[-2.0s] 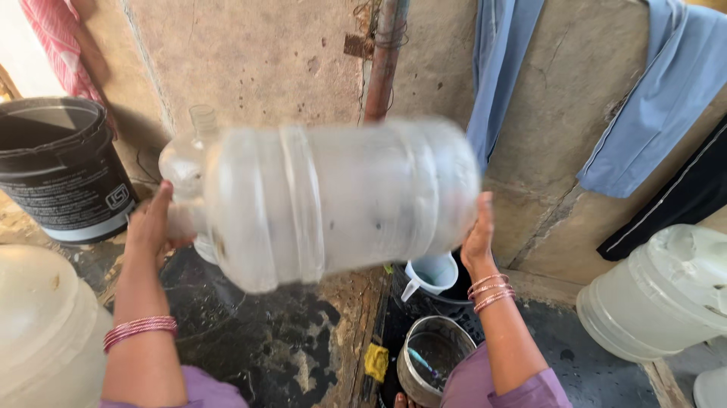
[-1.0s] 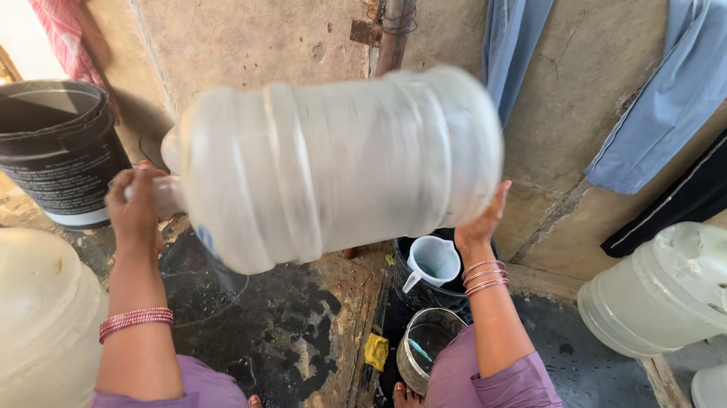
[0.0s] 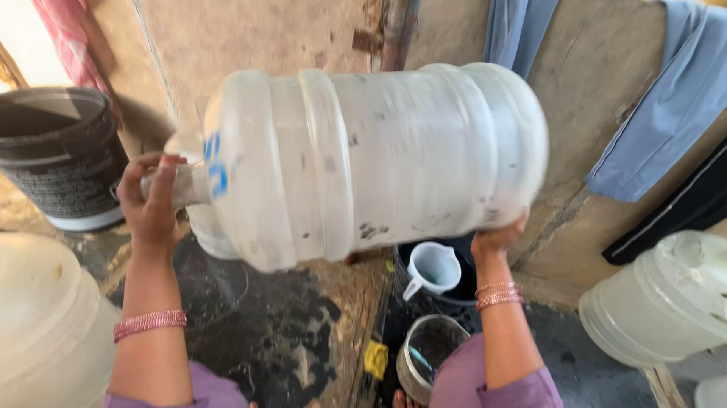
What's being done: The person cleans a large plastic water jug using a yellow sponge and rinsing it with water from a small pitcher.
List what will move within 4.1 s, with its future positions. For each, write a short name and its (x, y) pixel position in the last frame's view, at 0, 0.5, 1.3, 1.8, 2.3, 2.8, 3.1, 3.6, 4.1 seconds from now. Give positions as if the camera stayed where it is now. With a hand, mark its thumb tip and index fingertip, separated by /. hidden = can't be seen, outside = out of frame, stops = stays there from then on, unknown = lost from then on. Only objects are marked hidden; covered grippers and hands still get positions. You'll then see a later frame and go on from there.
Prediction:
large translucent water jug with blue US lettering: (366, 162) (334, 268) (332, 235) (337, 155) (331, 194) (336, 202) (353, 180) (329, 257) (352, 161)
left hand: (168, 166)/(169, 164) (207, 226)/(194, 242) (170, 190)/(179, 219) (138, 177)/(134, 165) (134, 184)/(154, 191) (172, 199)/(169, 204) (156, 175)/(162, 178) (192, 223)/(188, 248) (148, 178)/(154, 164)
right hand: (528, 203)/(511, 176) (433, 223)/(435, 243) (447, 207)/(443, 216) (522, 194)/(482, 174) (499, 201)/(465, 189) (468, 203)/(465, 192) (497, 193)/(472, 176) (431, 220)/(440, 242) (514, 195)/(476, 177)

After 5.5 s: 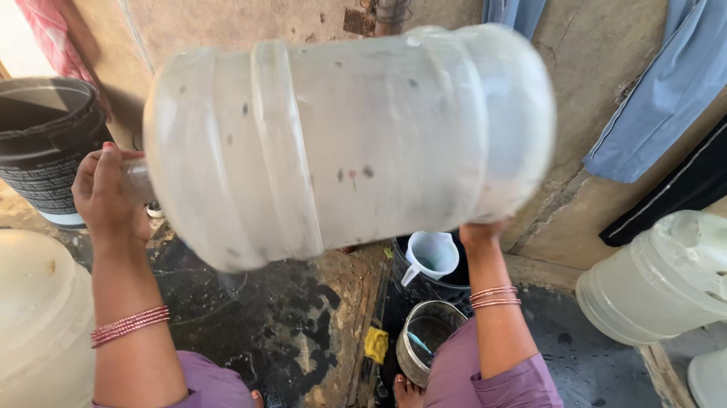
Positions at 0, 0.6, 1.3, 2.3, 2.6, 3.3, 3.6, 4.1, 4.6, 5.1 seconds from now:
large translucent water jug with blue US lettering: (343, 145) (307, 210) (322, 170) (295, 211) (293, 230) (336, 235) (339, 253) (338, 172) (345, 256) (350, 170)
left hand: (105, 149)/(115, 159) (129, 163)/(130, 168) (56, 163)/(73, 135) (83, 193)/(52, 165) (174, 158)/(151, 149) (167, 187)/(180, 207) (194, 212)/(198, 236) (157, 174)/(169, 182) (200, 228)/(202, 253) (149, 167)/(161, 169)
right hand: (501, 178)/(484, 165) (431, 200)/(428, 214) (488, 194)/(461, 181) (458, 204)/(443, 193) (418, 238)/(401, 240) (476, 200)/(448, 200) (440, 216)/(429, 221) (508, 189)/(482, 174) (437, 215)/(450, 237) (509, 190)/(476, 175)

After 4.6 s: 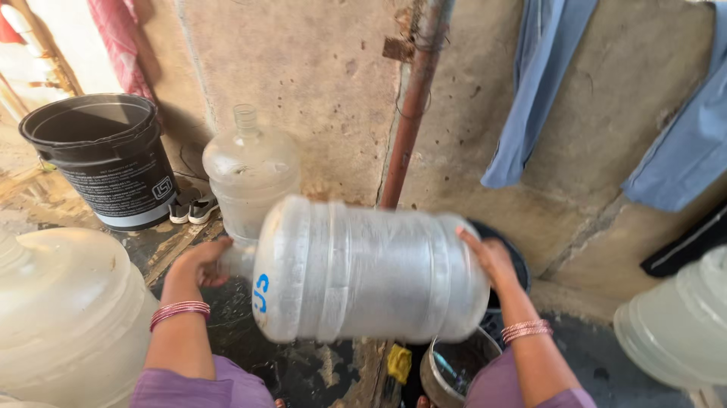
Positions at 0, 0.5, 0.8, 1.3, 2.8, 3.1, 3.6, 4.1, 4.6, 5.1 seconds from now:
large translucent water jug with blue US lettering: (366, 272) (377, 189) (370, 215) (368, 184) (351, 192) (355, 173) (365, 274) (369, 174) (336, 261) (381, 159)
left hand: (230, 238)/(230, 262) (191, 178)/(201, 180) (204, 194)/(220, 213) (189, 190)/(194, 187) (167, 177)/(198, 198) (162, 179)/(180, 165) (228, 231)/(226, 262) (149, 175)/(162, 170) (197, 213)/(189, 245) (170, 173)/(176, 171)
right hand: (460, 236)/(473, 259) (536, 216)/(502, 199) (544, 219)/(505, 201) (521, 220)/(505, 205) (525, 223)/(498, 195) (541, 213)/(520, 192) (463, 229)/(481, 247) (522, 203)/(504, 183) (462, 229)/(455, 243) (534, 207)/(527, 184)

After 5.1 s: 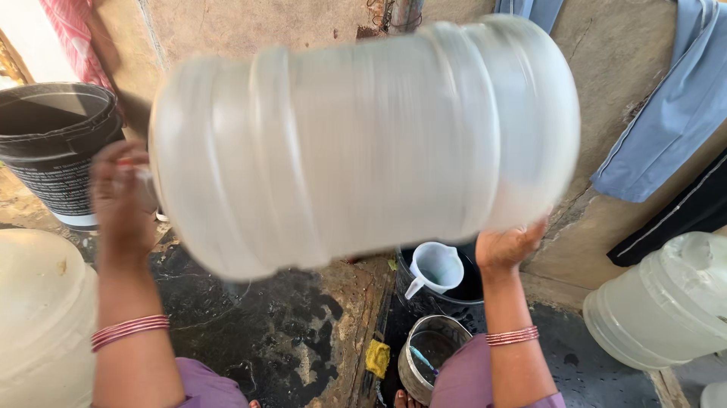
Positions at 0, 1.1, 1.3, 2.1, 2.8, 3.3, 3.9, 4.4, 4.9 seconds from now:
large translucent water jug with blue US lettering: (358, 151) (326, 163) (332, 182) (339, 163) (320, 271) (346, 177) (346, 236) (368, 167) (338, 263)
left hand: (131, 162)/(139, 161) (125, 168)/(143, 177) (134, 177)/(149, 181) (120, 181)/(113, 166) (175, 235)/(173, 257) (146, 174)/(170, 184) (195, 203)/(200, 231) (142, 157)/(150, 154) (199, 223)/(193, 242)
right hand: (508, 200)/(502, 177) (508, 202)/(473, 176) (511, 209)/(489, 184) (531, 203)/(498, 180) (433, 217)/(440, 238) (514, 198)/(500, 180) (452, 203)/(467, 214) (499, 193)/(476, 184) (441, 226)/(450, 247)

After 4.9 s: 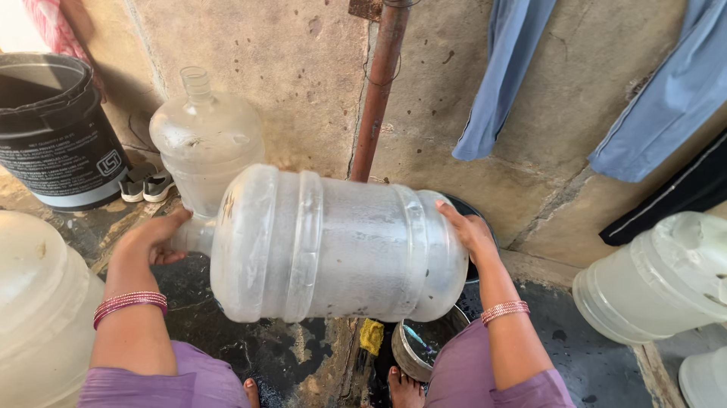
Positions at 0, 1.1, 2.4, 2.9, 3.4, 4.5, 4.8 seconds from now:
large translucent water jug with blue US lettering: (335, 247) (321, 248) (329, 159) (334, 159) (324, 195) (333, 187) (354, 161)
left hand: (189, 209)/(185, 230) (173, 203)/(162, 230) (131, 164)/(140, 160) (146, 155)/(153, 161) (157, 184)/(155, 205) (151, 184)/(158, 185) (148, 161)/(146, 158)
right hand: (441, 207)/(450, 228) (422, 203)/(430, 222) (483, 180)/(474, 171) (510, 191)/(506, 174) (462, 192)/(459, 187) (461, 199)/(467, 188) (519, 190)/(503, 174)

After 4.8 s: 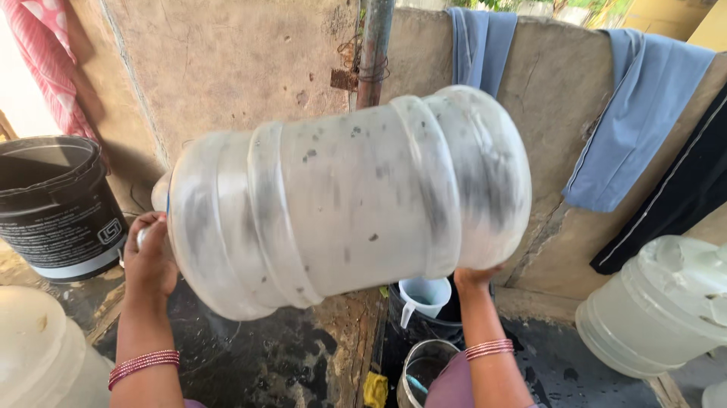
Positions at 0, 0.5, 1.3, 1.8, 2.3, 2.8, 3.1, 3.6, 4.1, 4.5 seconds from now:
large translucent water jug with blue US lettering: (344, 205) (336, 301) (329, 229) (338, 209) (321, 238) (314, 218) (341, 203) (305, 267) (306, 299) (333, 303)
left hand: (159, 217)/(157, 214) (200, 264)/(195, 294) (166, 224)/(167, 234) (162, 232)/(156, 220) (157, 228)/(164, 244) (122, 222)/(136, 208) (133, 215)/(148, 203) (141, 210)/(148, 199) (355, 246)/(339, 219) (353, 262)/(340, 217)
right hand: (495, 221)/(481, 209) (427, 247)/(439, 267) (487, 228)/(476, 213) (463, 226)/(462, 210) (469, 224)/(467, 215) (456, 221)/(447, 214) (496, 213)/(462, 199) (424, 241)/(410, 251) (340, 281)/(352, 236) (336, 281)/(345, 244)

